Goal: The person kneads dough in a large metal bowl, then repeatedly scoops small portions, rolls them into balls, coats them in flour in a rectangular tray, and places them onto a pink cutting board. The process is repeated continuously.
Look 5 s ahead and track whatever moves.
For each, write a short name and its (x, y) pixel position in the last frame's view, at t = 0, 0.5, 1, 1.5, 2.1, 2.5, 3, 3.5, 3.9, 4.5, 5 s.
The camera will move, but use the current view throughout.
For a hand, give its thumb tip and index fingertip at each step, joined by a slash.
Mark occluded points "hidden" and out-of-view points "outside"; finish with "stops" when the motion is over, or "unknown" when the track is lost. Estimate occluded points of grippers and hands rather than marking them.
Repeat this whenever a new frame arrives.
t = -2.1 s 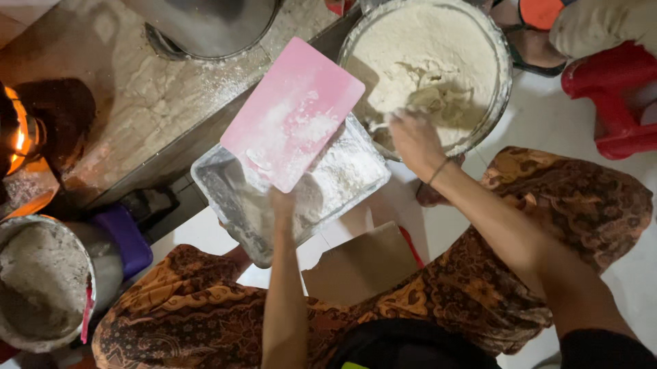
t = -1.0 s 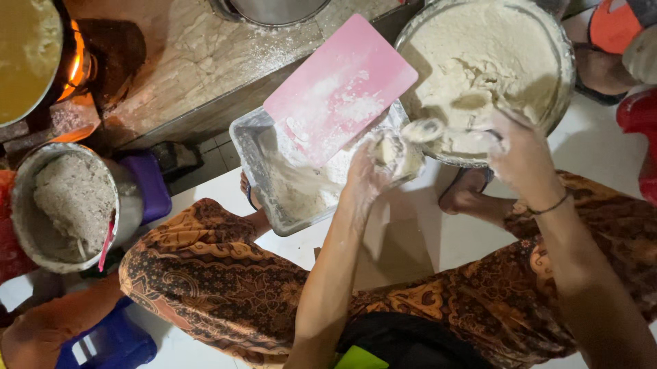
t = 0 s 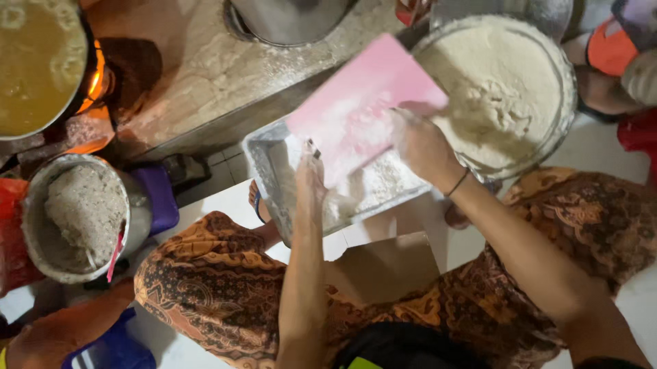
pink cutting board: (366, 109) (390, 105) (392, 102) (377, 116) outside outside (345, 100) stops
metal spoon: (474, 172) (474, 172) (474, 172) (466, 168) (461, 165) (459, 164) (447, 125) (461, 150) (455, 149) (449, 156) (456, 162)
small dough piece: (395, 125) (369, 137) (392, 124) (400, 143) outside outside hidden hidden hidden hidden hidden
small dough piece: hidden hidden hidden hidden hidden hidden hidden (434, 144) (423, 156) (357, 148) (404, 134)
left hand: (310, 143)/(314, 135) (306, 146)/(312, 138) (300, 147)/(310, 140) (285, 139)/(297, 133) (258, 77)/(263, 80) (270, 97)/(262, 94) (287, 149)/(300, 149) (381, 189)/(371, 181) (413, 146)/(421, 149) (346, 141)/(353, 142) (310, 153)/(287, 162)
right hand: (393, 128)/(386, 121) (370, 158)/(361, 142) (386, 154)/(392, 117) (398, 175)/(401, 125) (432, 146)/(441, 123) (480, 180)/(481, 182) (452, 153)/(456, 141) (473, 160)/(478, 160) (487, 160)/(481, 154) (459, 176)/(459, 166) (398, 107)/(389, 117)

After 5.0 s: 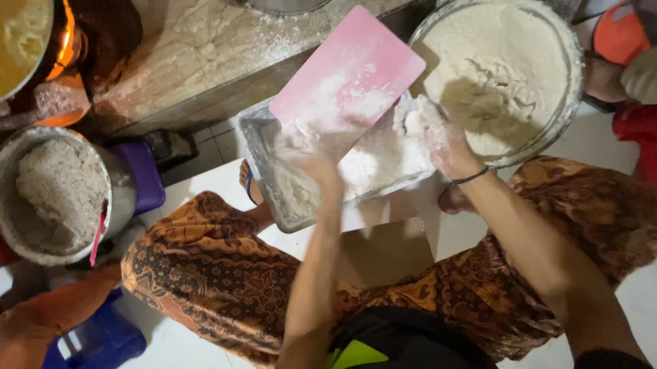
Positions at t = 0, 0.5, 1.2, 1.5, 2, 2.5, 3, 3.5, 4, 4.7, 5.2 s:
pink cutting board: (347, 82) (395, 94) (388, 95) (381, 104) (395, 104) outside (325, 95) (351, 94) stops
metal spoon: (464, 154) (481, 165) (481, 165) hidden hidden hidden hidden hidden (490, 138) (478, 125) (483, 148)
small dough piece: (415, 123) (390, 113) (407, 112) (401, 133) (403, 102) outside hidden hidden hidden hidden hidden
small dough piece: hidden hidden hidden hidden hidden hidden hidden hidden (448, 132) (390, 120) (418, 140)
left hand: (312, 139)/(287, 147) (308, 133)/(316, 129) (291, 134)/(299, 126) (283, 131)/(294, 125) (317, 147)/(319, 139) outside (275, 139)/(284, 136) (358, 169)/(349, 163) (399, 150)/(402, 134) (382, 115)/(398, 109) (358, 142)/(365, 135)
right hand: (410, 94)/(400, 104) (382, 141)/(380, 124) (400, 142)/(404, 107) (401, 164)/(399, 116) (402, 146)/(406, 100) (442, 156)/(446, 149) (470, 175)/(474, 176) (467, 149)/(473, 149) (498, 157)/(499, 136) (515, 136)/(516, 140) (425, 137)/(423, 133)

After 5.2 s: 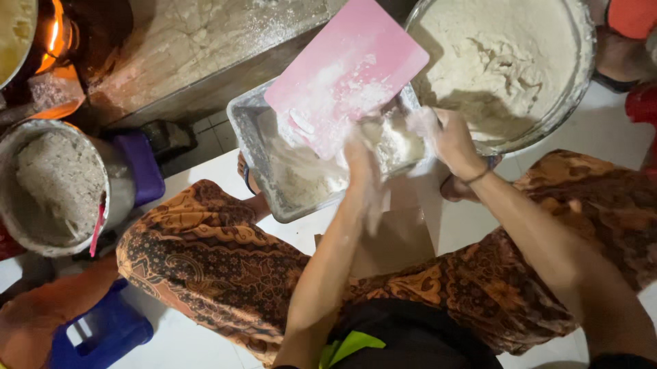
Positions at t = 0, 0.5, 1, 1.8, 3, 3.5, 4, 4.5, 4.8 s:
pink cutting board: (347, 75) (363, 80) (393, 72) (380, 90) outside (344, 82) (348, 74) stops
metal spoon: (488, 127) (494, 152) (494, 152) hidden (460, 132) (454, 122) (483, 130) (482, 119) (491, 122)
small dough piece: (419, 121) (399, 87) (379, 107) (402, 117) outside hidden hidden hidden hidden
small dough piece: hidden hidden hidden hidden hidden hidden (464, 128) (443, 120) (431, 115)
left hand: (356, 124)/(364, 117) (300, 111)/(304, 105) (297, 114)/(306, 108) (277, 110)/(288, 104) (243, 57)/(251, 53) (288, 127)/(293, 125) (371, 158)/(364, 151) (436, 109)/(444, 107) (412, 97)/(425, 99)
right hand: (426, 117)/(425, 113) (406, 103)/(404, 90) (370, 137)/(363, 120) (401, 153)/(401, 105) (485, 153)/(480, 159) (462, 130)/(460, 132) (490, 159)/(493, 153) (518, 131)/(514, 122) (528, 117)/(534, 131)

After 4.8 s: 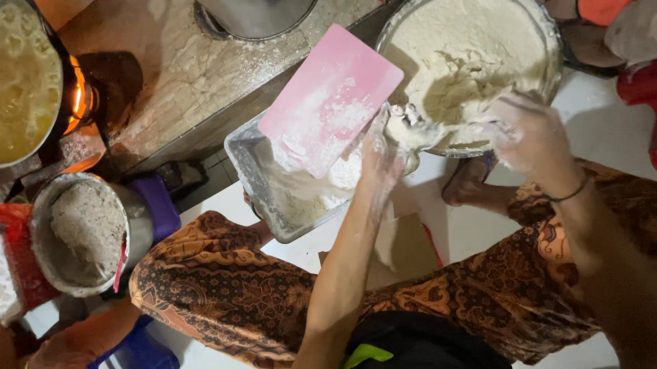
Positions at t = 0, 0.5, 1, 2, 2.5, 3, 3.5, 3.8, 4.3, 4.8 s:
pink cutting board: (331, 100) (331, 100) (330, 98) (367, 106) (367, 115) (323, 96) outside (277, 91) (326, 97) (326, 97)
metal spoon: (457, 126) (421, 140) (455, 147) (455, 147) hidden hidden hidden hidden (423, 125) (447, 125)
small dough piece: (404, 127) (341, 153) (381, 124) (367, 121) (371, 145) (347, 64) outside hidden hidden hidden
left hand: (385, 113)/(396, 114) (322, 142)/(337, 138) (290, 137)/(283, 141) (282, 148)/(290, 140) (272, 145)/(288, 140) (274, 156)/(277, 146) (188, 45)/(184, 45) (255, 147)/(262, 147) (281, 152)/(289, 153) (368, 171)/(358, 165)
right hand: (493, 117)/(501, 129) (432, 151)/(436, 146) (378, 108)/(373, 115) (369, 148)/(366, 112) (379, 178)/(367, 122) (388, 134)/(385, 79) (434, 146)/(433, 148) (477, 166)/(480, 161) (430, 128)/(434, 125) (462, 142)/(464, 132)

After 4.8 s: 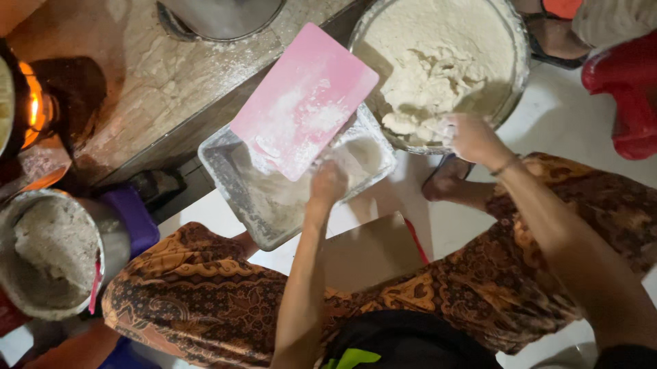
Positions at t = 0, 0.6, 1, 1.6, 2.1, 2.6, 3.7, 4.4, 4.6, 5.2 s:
pink cutting board: (304, 101) (304, 101) (304, 101) (306, 101) (323, 95) (362, 97) (330, 117) (352, 105) (354, 104) (352, 115)
metal spoon: (426, 125) (427, 113) (421, 141) (429, 147) hidden hidden hidden hidden hidden hidden
small dough piece: (400, 123) (377, 132) (322, 132) (330, 116) (349, 102) (354, 122) (350, 144) (355, 124) (348, 128) (359, 118)
left hand: (351, 174)/(341, 168) (375, 123)/(379, 128) (307, 128)/(310, 127) (280, 145)/(277, 148) (271, 147)/(278, 142) (281, 142)/(287, 132) (237, 164)/(244, 149) (269, 158)/(277, 145) (267, 156)/(276, 144) (288, 180)/(276, 147)
right hand: (441, 142)/(443, 131) (465, 113)/(462, 115) (440, 143)/(439, 134) (361, 171)/(364, 170) (368, 149)/(363, 147) (344, 156)/(336, 135) (353, 179)/(339, 135) (351, 163)/(344, 117) (342, 166)/(345, 119) (357, 151)/(358, 94)

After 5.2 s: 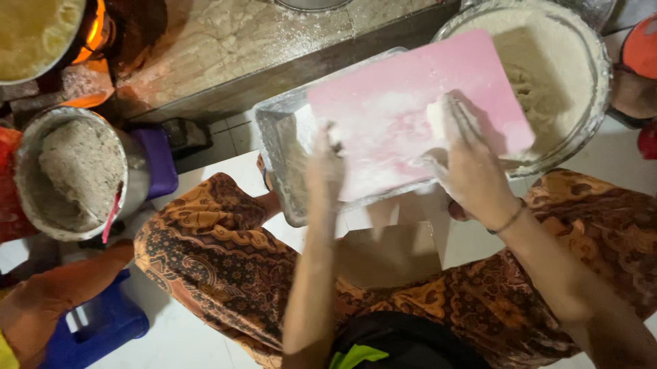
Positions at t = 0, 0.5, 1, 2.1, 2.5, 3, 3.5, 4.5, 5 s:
pink cutting board: (420, 116) outside (339, 82) (368, 89) (364, 88) (363, 89) (363, 89) (303, 63) (311, 97)
small dough piece: (437, 120) outside hidden hidden hidden hidden hidden hidden hidden
left hand: (336, 164)/(333, 128) outside/(252, 3) (304, 129)/(309, 129) (313, 109)/(316, 108) (303, 136)/(272, 141) (331, 102)/(360, 103) (391, 108)/(400, 99) (275, 125)/(268, 126) (265, 139)/(263, 134)
right hand: (429, 153)/(451, 95) (454, 142)/(457, 144) (425, 160)/(431, 166) (410, 140)/(417, 120) (403, 127)/(408, 114) (369, 132)/(366, 116) (389, 86)/(389, 59) (308, 112)/(308, 105) (356, 140)/(348, 120)

